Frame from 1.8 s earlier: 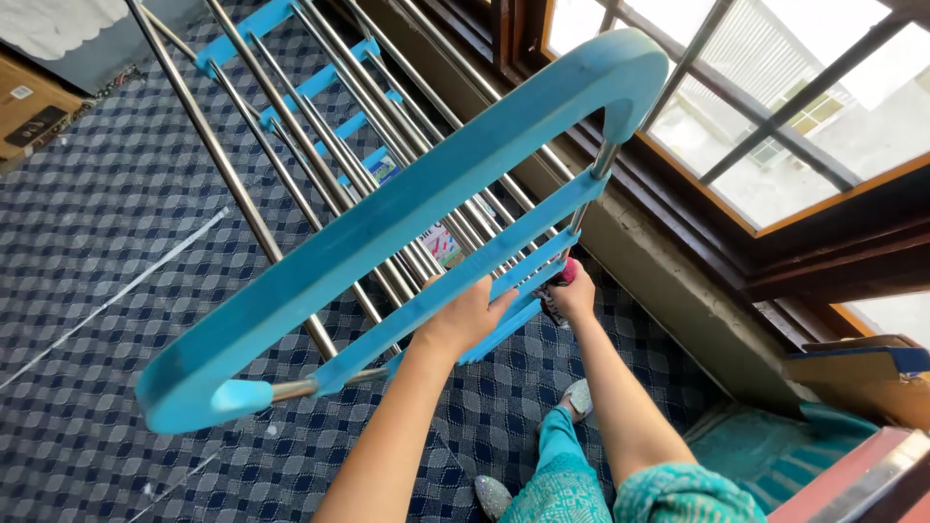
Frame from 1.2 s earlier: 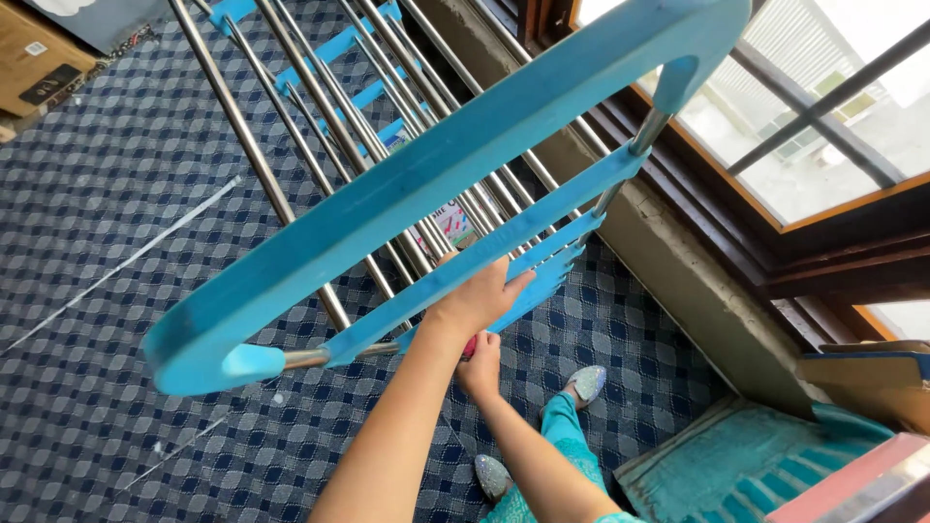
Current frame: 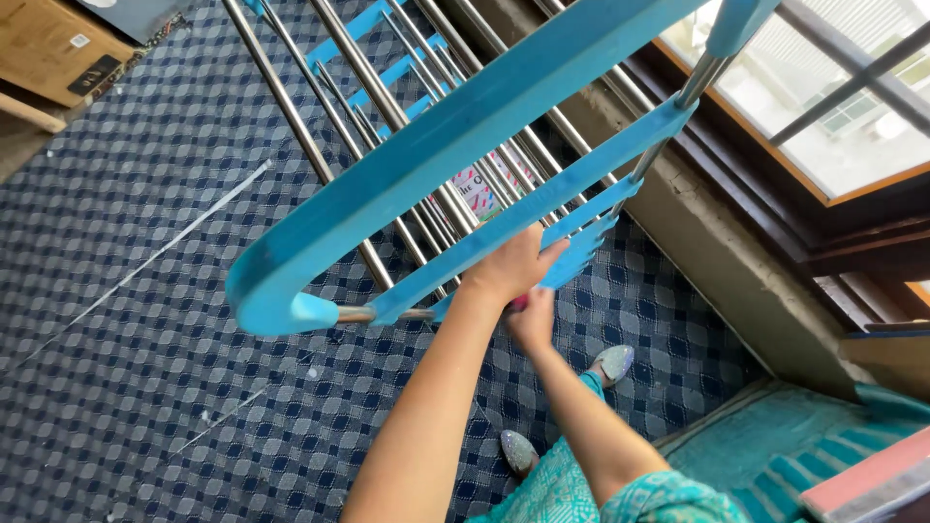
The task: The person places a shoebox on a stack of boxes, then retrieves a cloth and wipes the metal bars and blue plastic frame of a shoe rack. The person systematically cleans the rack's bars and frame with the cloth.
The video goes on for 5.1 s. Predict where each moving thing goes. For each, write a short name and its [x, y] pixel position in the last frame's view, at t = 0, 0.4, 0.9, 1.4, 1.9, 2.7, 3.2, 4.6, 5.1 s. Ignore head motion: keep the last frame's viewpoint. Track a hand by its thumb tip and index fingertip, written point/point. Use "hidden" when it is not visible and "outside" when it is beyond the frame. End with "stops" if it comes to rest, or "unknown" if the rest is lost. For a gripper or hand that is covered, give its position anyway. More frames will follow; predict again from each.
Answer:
blue plastic and steel shoe rack: [458, 167] [453, 170] [458, 166] [464, 163] [470, 160] [460, 170] [411, 239] [381, 245] [374, 254]
maroon patterned cloth: [520, 302] [515, 314] [507, 331] [524, 335] [612, 292] [578, 306] [486, 319] [584, 227] [517, 267]
left hand: [565, 244]/[535, 241] [560, 244]/[525, 245] [566, 245]/[533, 248] [567, 254]/[533, 254] [572, 254]/[535, 248] [550, 291]/[534, 257] [364, 276]/[341, 200] [371, 218]/[393, 239] [357, 221]/[381, 246]
right hand: [504, 300]/[515, 285] [462, 324]/[468, 315] [474, 335]/[494, 315] [472, 324]/[476, 298] [567, 273]/[563, 256] [529, 293]/[527, 272] [465, 342]/[482, 291] [593, 239]/[585, 223] [532, 271]/[512, 256]

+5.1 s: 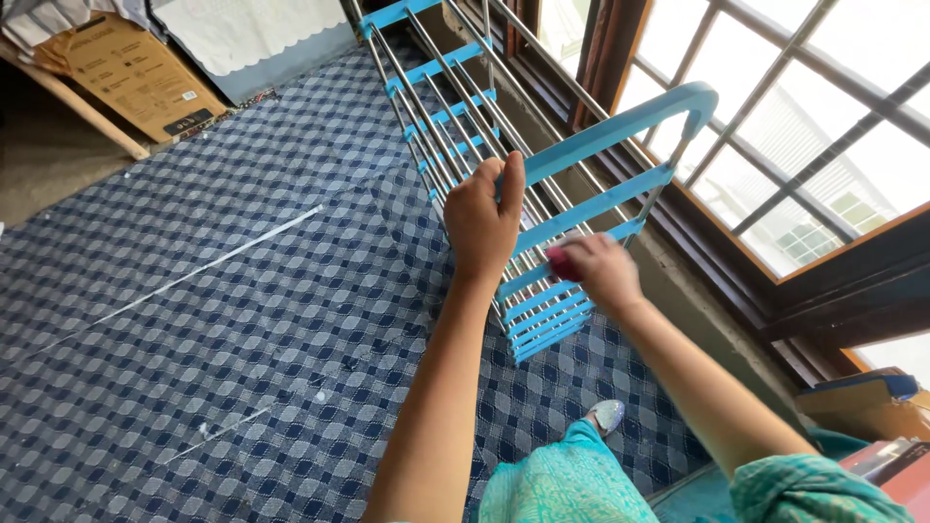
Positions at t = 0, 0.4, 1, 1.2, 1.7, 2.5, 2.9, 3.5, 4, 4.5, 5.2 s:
blue plastic and steel shoe rack: [511, 186] [513, 188] [515, 196] [514, 196] [519, 199] [515, 201] [513, 204] [514, 196] [516, 194] [539, 179] [534, 168]
maroon patterned cloth: [564, 261] [520, 277] [527, 236] [510, 253] [515, 248] [514, 223] [686, 121] [509, 217] [695, 113] [687, 134] [656, 182]
left hand: [517, 155]/[509, 189] [517, 147]/[511, 194] [522, 150]/[516, 187] [520, 155]/[527, 160] [521, 158]/[525, 148] [442, 171]/[516, 158] [517, 193]/[541, 193] [421, 179]/[490, 156] [590, 155]/[559, 168] [623, 144]/[577, 168] [683, 125]/[639, 104]
right hand: [575, 266]/[561, 251] [518, 299]/[519, 263] [504, 244]/[525, 207] [487, 266]/[509, 227] [491, 256]/[506, 220] [530, 227]/[492, 207] [657, 131]/[677, 97] [527, 219]/[488, 201] [675, 146]/[696, 88] [671, 154]/[679, 107] [647, 200]/[667, 152]

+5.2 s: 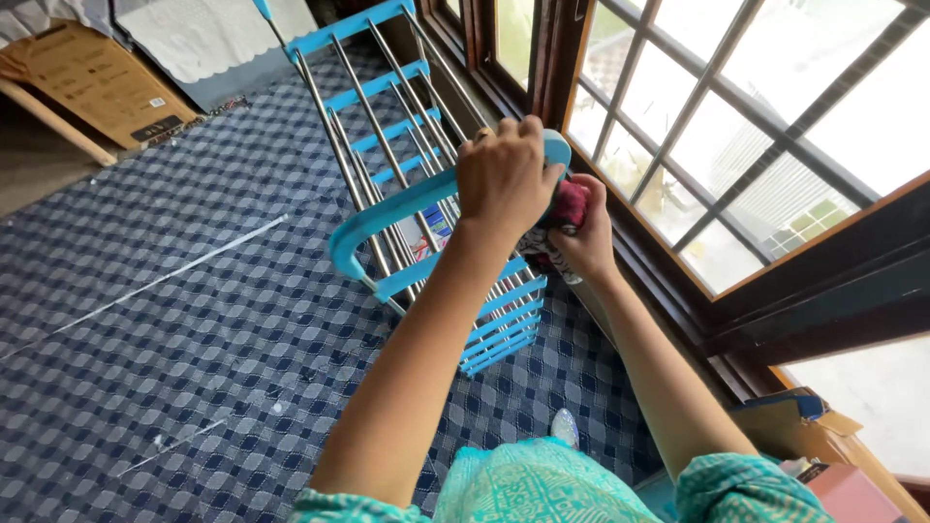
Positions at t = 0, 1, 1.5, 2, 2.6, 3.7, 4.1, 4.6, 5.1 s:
blue plastic and steel shoe rack: [424, 203] [431, 228] [425, 234] [428, 221] [421, 215] [431, 223] [441, 231] [432, 227] [433, 225]
maroon patterned cloth: [564, 214] [546, 248] [553, 277] [552, 286] [551, 295] [560, 307] [510, 345] [489, 343] [467, 270]
left hand: [564, 166]/[523, 144] [513, 292]/[507, 256] [530, 289]/[521, 274] [541, 272]/[526, 265] [539, 275]/[524, 279] [542, 270]/[528, 262] [465, 329]/[444, 305] [448, 319]/[441, 311] [461, 326]/[441, 315]
right hand: [556, 231]/[573, 185] [545, 267]/[543, 227] [548, 288]/[549, 258] [549, 297]/[548, 271] [558, 309]/[548, 281] [522, 320]/[516, 306] [456, 354]/[450, 329] [493, 336]/[482, 305] [470, 288]/[463, 267]

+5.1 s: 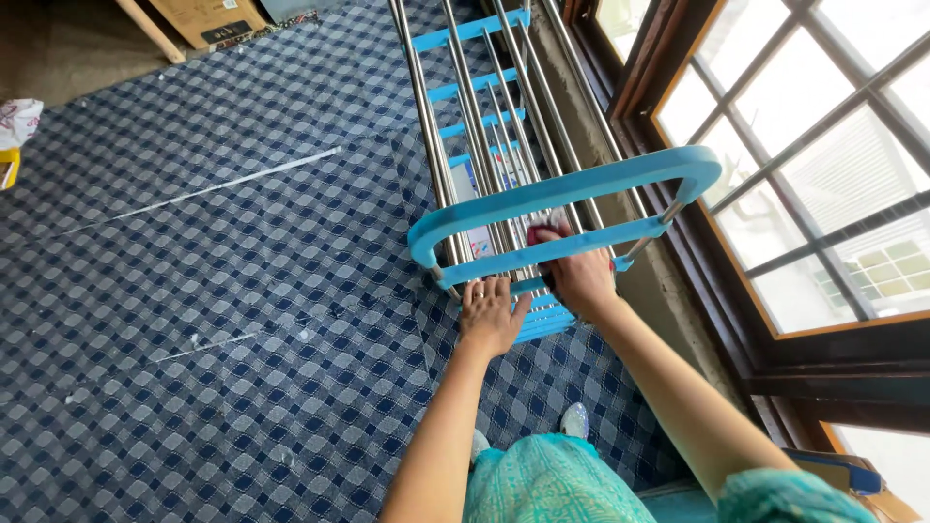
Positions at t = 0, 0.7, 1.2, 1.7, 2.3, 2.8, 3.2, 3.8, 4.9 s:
blue plastic and steel shoe rack: [511, 182] [504, 190] [507, 179] [517, 187] [532, 191] [506, 196] [465, 193] [482, 162] [516, 125]
maroon patterned cloth: [545, 237] [539, 245] [589, 214] [539, 228] [503, 237] [471, 295] [475, 302] [477, 288] [460, 295]
left hand: [528, 294]/[504, 278] [516, 320]/[496, 283] [511, 318]/[495, 285] [500, 315]/[499, 287] [514, 308]/[510, 280] [452, 311]/[443, 308] [432, 274]/[432, 274] [457, 213]/[459, 245] [463, 215]/[483, 193]
right hand: [545, 256]/[542, 233] [545, 270]/[530, 254] [573, 232]/[576, 200] [535, 236]/[526, 207] [501, 246]/[493, 214] [455, 280]/[444, 264] [464, 282]/[458, 269] [473, 287]/[477, 245] [461, 297]/[489, 266]

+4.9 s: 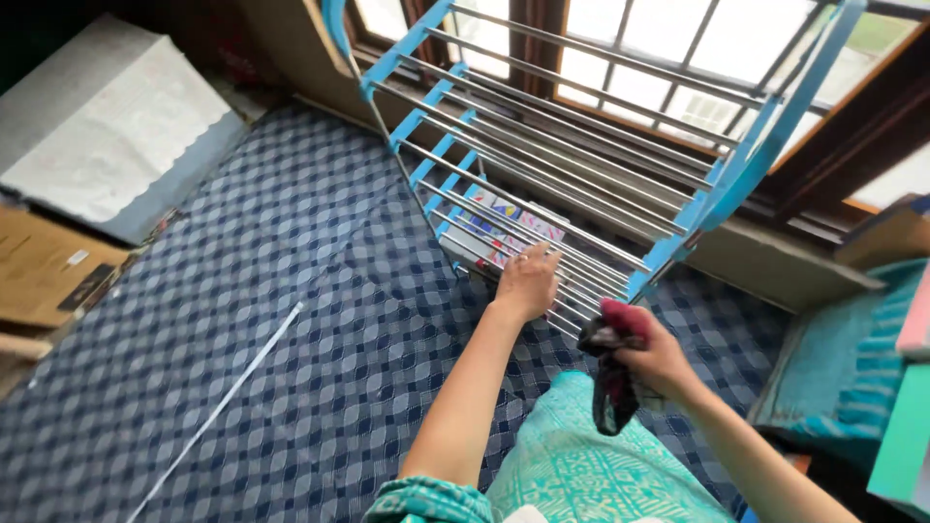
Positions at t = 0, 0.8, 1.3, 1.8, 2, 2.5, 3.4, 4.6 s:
blue plastic and steel shoe rack: [552, 182] [555, 168] [551, 188] [528, 184] [533, 182] [535, 182] [537, 181] [535, 192]
maroon patterned cloth: [615, 346] [571, 231] [556, 234] [621, 273] [541, 230] [591, 256] [557, 236] [524, 226]
left hand: [555, 280]/[556, 252] [534, 221]/[542, 202] [540, 242]/[536, 244] [534, 240]/[534, 245] [530, 239]/[532, 243] [536, 238]/[534, 239] [535, 233]/[531, 236] [506, 228]/[495, 225]
right hand: [618, 346]/[620, 304] [572, 254]/[573, 221] [562, 247]/[565, 222] [619, 296]/[627, 270] [537, 249]/[544, 224] [585, 275]/[594, 252] [561, 251]/[564, 230] [533, 239]/[535, 219]

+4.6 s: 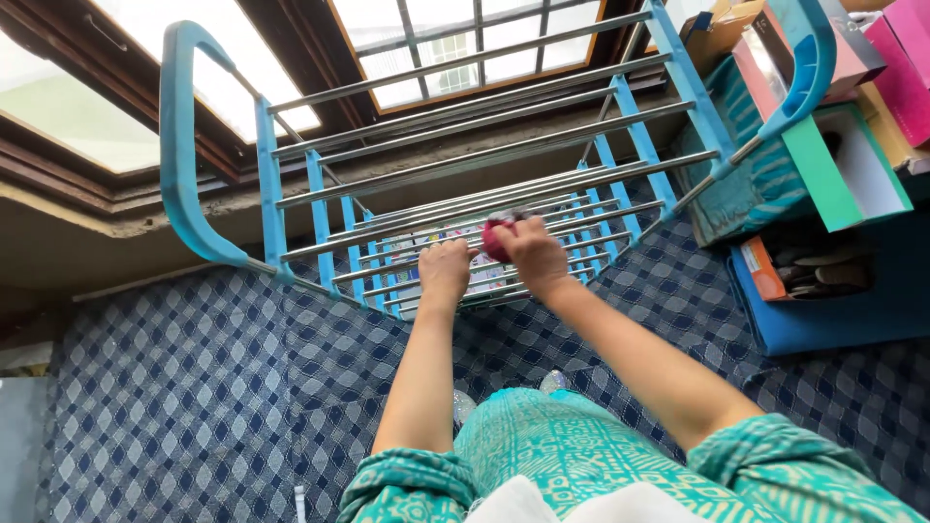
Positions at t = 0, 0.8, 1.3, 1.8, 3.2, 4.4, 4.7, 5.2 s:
blue plastic and steel shoe rack: [472, 200] [492, 202] [488, 204] [489, 201] [480, 215] [449, 224] [436, 231] [454, 219]
maroon patterned cloth: [500, 238] [501, 239] [649, 208] [469, 248] [448, 262] [412, 274] [341, 271] [435, 277]
left hand: [477, 251]/[463, 256] [452, 257]/[453, 252] [451, 260]/[453, 255] [450, 259]/[452, 247] [361, 280]/[346, 270] [358, 285]/[350, 286] [354, 306]/[320, 282] [376, 284]/[378, 281]
right hand: [518, 242]/[505, 224] [512, 246]/[501, 229] [658, 221]/[641, 200] [480, 256]/[468, 240] [462, 268]/[444, 254] [423, 284]/[402, 267] [346, 304]/[334, 282] [449, 282]/[427, 271]

